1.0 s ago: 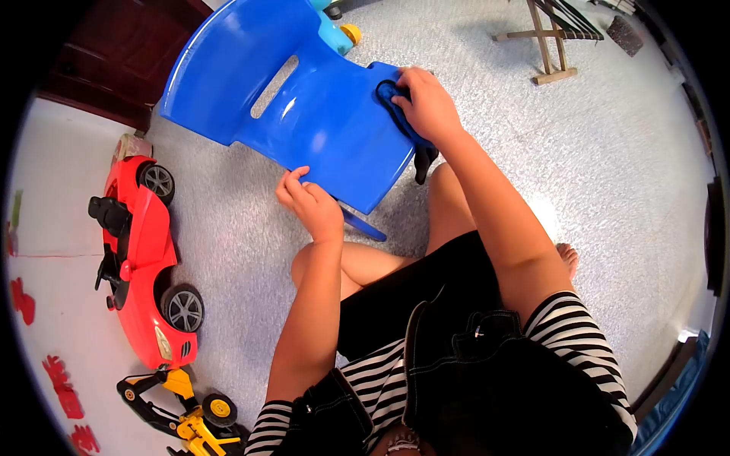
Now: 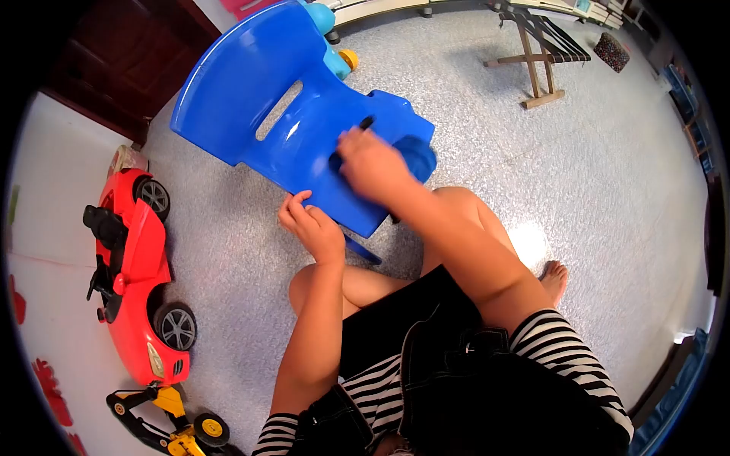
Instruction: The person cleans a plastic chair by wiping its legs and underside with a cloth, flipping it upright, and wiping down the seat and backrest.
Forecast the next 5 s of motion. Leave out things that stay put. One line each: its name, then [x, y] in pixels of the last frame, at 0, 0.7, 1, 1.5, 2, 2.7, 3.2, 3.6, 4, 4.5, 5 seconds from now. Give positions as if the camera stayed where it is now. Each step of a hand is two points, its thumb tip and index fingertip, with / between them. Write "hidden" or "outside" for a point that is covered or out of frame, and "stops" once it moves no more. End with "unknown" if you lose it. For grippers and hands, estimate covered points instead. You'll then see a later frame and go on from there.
blue and black cloth: [404, 161] [412, 131] [389, 178] [403, 137] [395, 129] [393, 156] [383, 176] [401, 132] [387, 177] [367, 173] [353, 156]
right hand: [346, 164]/[344, 142] [363, 119]/[365, 111] [337, 191]/[330, 170] [351, 132]/[350, 109] [350, 114]/[347, 105] [342, 143]/[338, 137] [330, 193]/[320, 174] [354, 113]/[356, 94] [349, 181]/[339, 159] [311, 191]/[303, 170] [323, 159]/[318, 144]

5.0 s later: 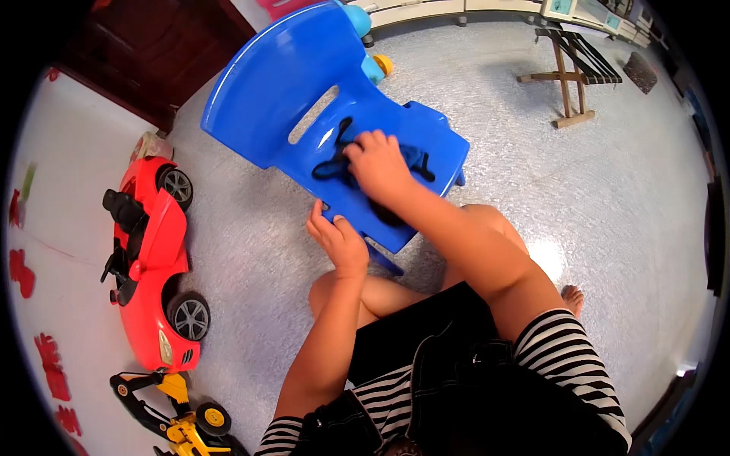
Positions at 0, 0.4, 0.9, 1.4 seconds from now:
blue and black cloth: [386, 168] [351, 163] [366, 169] [417, 148]
left hand: [337, 218]/[319, 200] [340, 217]/[321, 201] [339, 217]/[321, 201] [339, 220]/[316, 216]
right hand: [354, 168]/[350, 153] [330, 170]/[319, 161] [349, 175]/[341, 160] [407, 141]/[407, 121]

